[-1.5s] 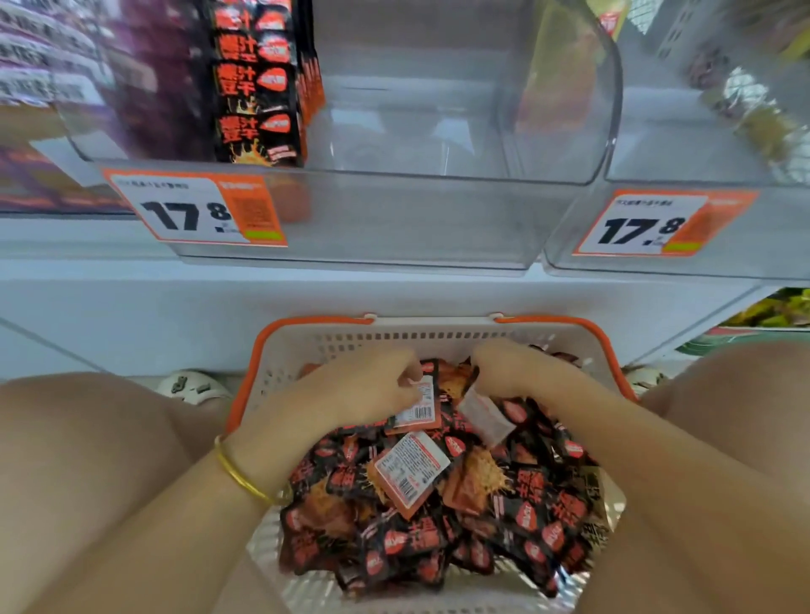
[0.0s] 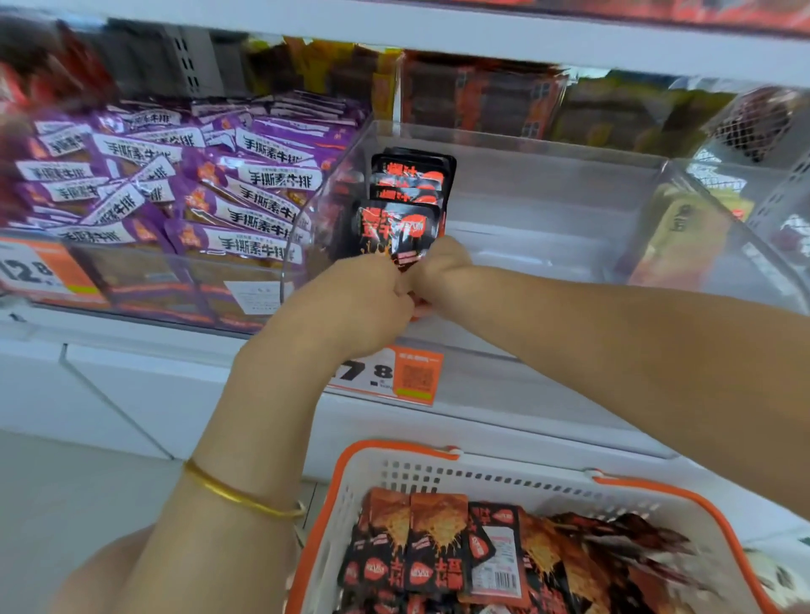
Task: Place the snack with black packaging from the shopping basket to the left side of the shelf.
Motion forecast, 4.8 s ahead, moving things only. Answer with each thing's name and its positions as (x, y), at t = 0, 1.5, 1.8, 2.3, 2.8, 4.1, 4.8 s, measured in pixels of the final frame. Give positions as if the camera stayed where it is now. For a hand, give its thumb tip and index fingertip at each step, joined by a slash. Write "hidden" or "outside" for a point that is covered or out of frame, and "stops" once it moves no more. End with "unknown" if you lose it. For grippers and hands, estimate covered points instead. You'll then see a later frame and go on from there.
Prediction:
black and orange snack packet: (397, 247) (396, 238) (409, 288) (409, 288) (409, 288) hidden hidden
black and orange snack packet: hidden hidden hidden hidden (504, 544) (416, 303) (398, 241)
left hand: (400, 295)/(391, 321) (414, 300)/(393, 306) (426, 260)/(412, 280) (534, 558)/(517, 577) (487, 532)/(480, 535) (389, 287)/(396, 299) (409, 300)/(383, 317)
right hand: (397, 292)/(414, 284) (402, 297)/(411, 281) (442, 282)/(455, 261) (532, 588)/(531, 549) (526, 547)/(520, 538) (409, 339)/(413, 328) (404, 271)/(428, 260)

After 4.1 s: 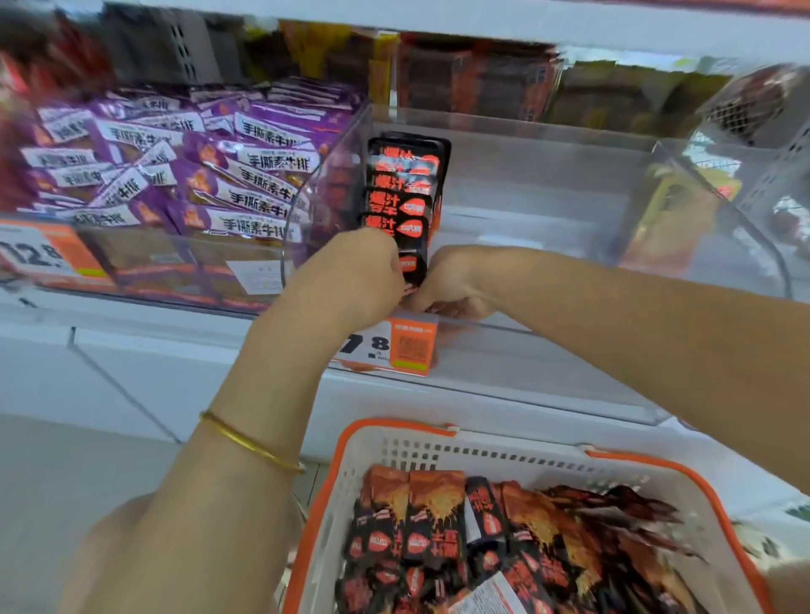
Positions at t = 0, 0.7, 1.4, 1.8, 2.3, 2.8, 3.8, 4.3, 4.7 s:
black and orange snack packet: (411, 281) (393, 221) (393, 223) (393, 222) (392, 224) (392, 224) (390, 226) (401, 295) (401, 295)
left hand: (386, 265)/(392, 278) (405, 279)/(380, 295) (401, 293)/(392, 291) (393, 295)/(382, 294) (397, 293)/(382, 298) (400, 298)/(384, 290) (401, 271)/(378, 268) unknown
right hand: (406, 317)/(410, 306) (400, 253)/(424, 241) (382, 269)/(406, 252) (388, 272)/(412, 247) (398, 285)/(412, 266) (395, 247)/(417, 239) (400, 277)/(407, 270) (544, 538)/(542, 535) (517, 594)/(488, 545)

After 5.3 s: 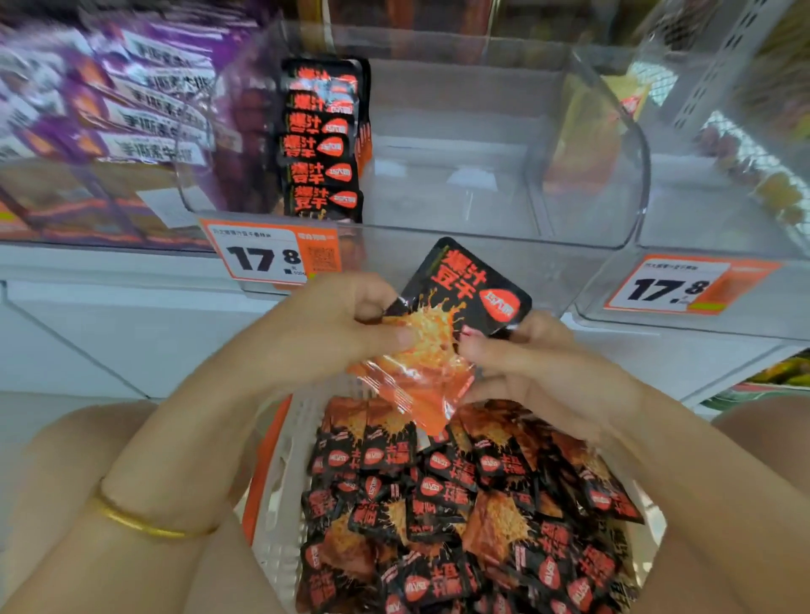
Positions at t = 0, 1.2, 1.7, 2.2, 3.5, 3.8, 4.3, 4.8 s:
black and orange snack packet: (443, 332) (311, 172) (307, 160) (310, 145) (307, 149) (305, 148) (310, 152) (317, 193)
left hand: (411, 340)/(415, 335) (305, 197)/(283, 202) unknown
right hand: (448, 369)/(438, 334) (311, 214)/(331, 199) (306, 198)/(345, 176) (311, 191)/(344, 140) (319, 212)/(346, 176) (315, 213)/(337, 184) (326, 222)/(335, 192) (355, 181)/(357, 165)

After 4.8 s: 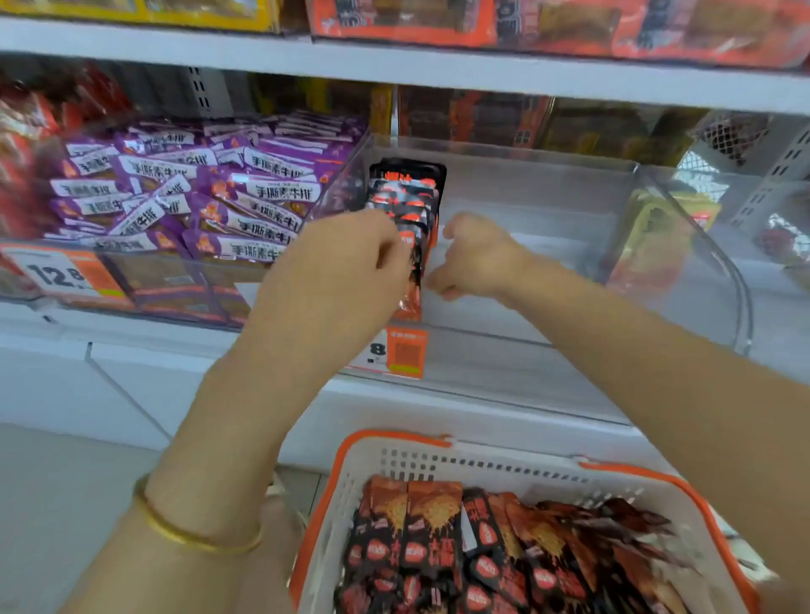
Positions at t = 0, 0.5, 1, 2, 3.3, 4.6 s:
black and orange snack packet: (480, 523) (470, 505) (461, 486) (409, 297) (380, 249) (392, 249)
left hand: (404, 236)/(398, 262) (435, 489)/(418, 506) (470, 580)/(450, 478) (355, 277)/(376, 270) (390, 300)/(374, 308) (393, 291)/(375, 304)
right hand: (434, 286)/(439, 274) (433, 577)/(428, 496) (479, 483)/(479, 499) (395, 324)/(404, 319) (390, 296)/(423, 264) (384, 298)/(390, 291)

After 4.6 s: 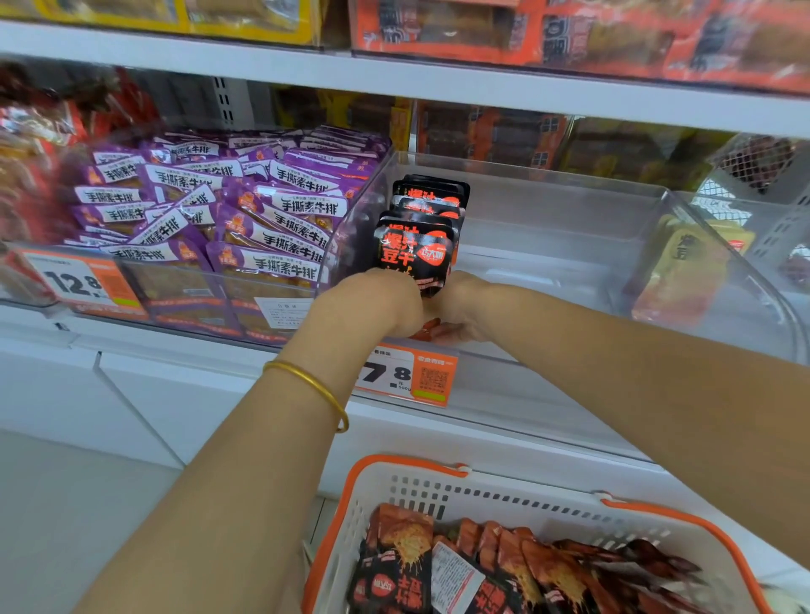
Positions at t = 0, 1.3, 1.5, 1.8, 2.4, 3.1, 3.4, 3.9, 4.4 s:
black and orange snack packet: (414, 266) (410, 322) (410, 322) hidden hidden hidden hidden hidden hidden
black and orange snack packet: hidden (478, 605) (503, 561) (537, 343) (435, 319) (403, 277) stops
left hand: (414, 308)/(395, 322) (477, 582)/(487, 532) (484, 509)/(479, 488) (465, 296)/(462, 282) (394, 302)/(406, 309) (403, 297)/(408, 304) (421, 319)/(400, 336) (431, 341)/(413, 340) (432, 329)/(415, 329)
right hand: (405, 315)/(410, 309) (484, 558)/(479, 559) (514, 528)/(521, 526) (553, 329)/(567, 292) (409, 340)/(421, 334) (404, 315)/(420, 303) (414, 320)/(415, 315) (418, 331)/(418, 319) (412, 335)/(418, 314)

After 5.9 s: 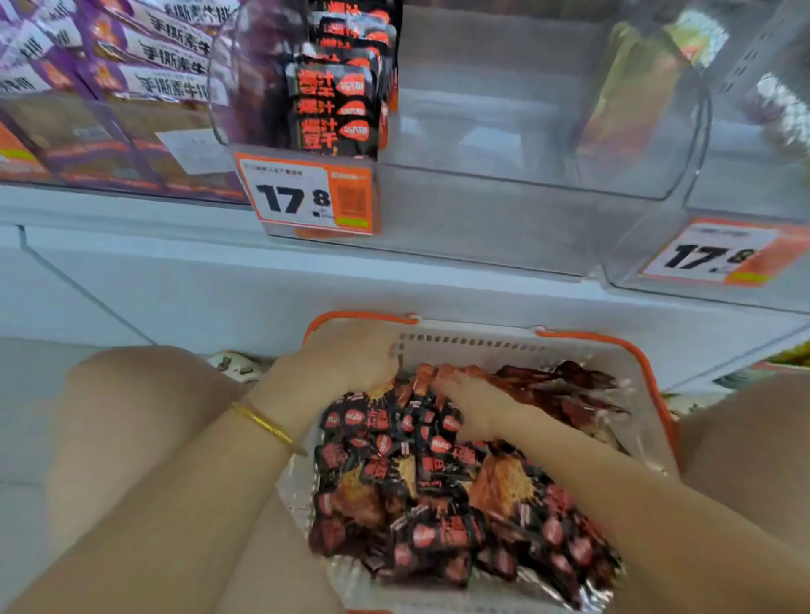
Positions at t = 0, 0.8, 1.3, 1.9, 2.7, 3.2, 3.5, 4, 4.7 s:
black and orange snack packet: hidden (437, 319) (381, 61) (335, 115) (326, 110) (332, 118) (326, 121) (324, 113) (335, 149)
left hand: (401, 350)/(407, 340) (426, 324)/(420, 306) (291, 106)/(310, 118) (298, 115)/(312, 130) (338, 160)/(325, 168) (359, 155)/(341, 168) (350, 147)/(329, 160) (347, 160)/(333, 166) (359, 255)/(379, 281)
right hand: (458, 430)/(439, 387) (491, 263)/(441, 310) (380, 92)/(380, 72) (354, 172)/(364, 169) (344, 173)/(351, 173) (340, 184)/(337, 170) (334, 163)/(349, 145) (349, 159)/(361, 143) (388, 125)/(389, 96)

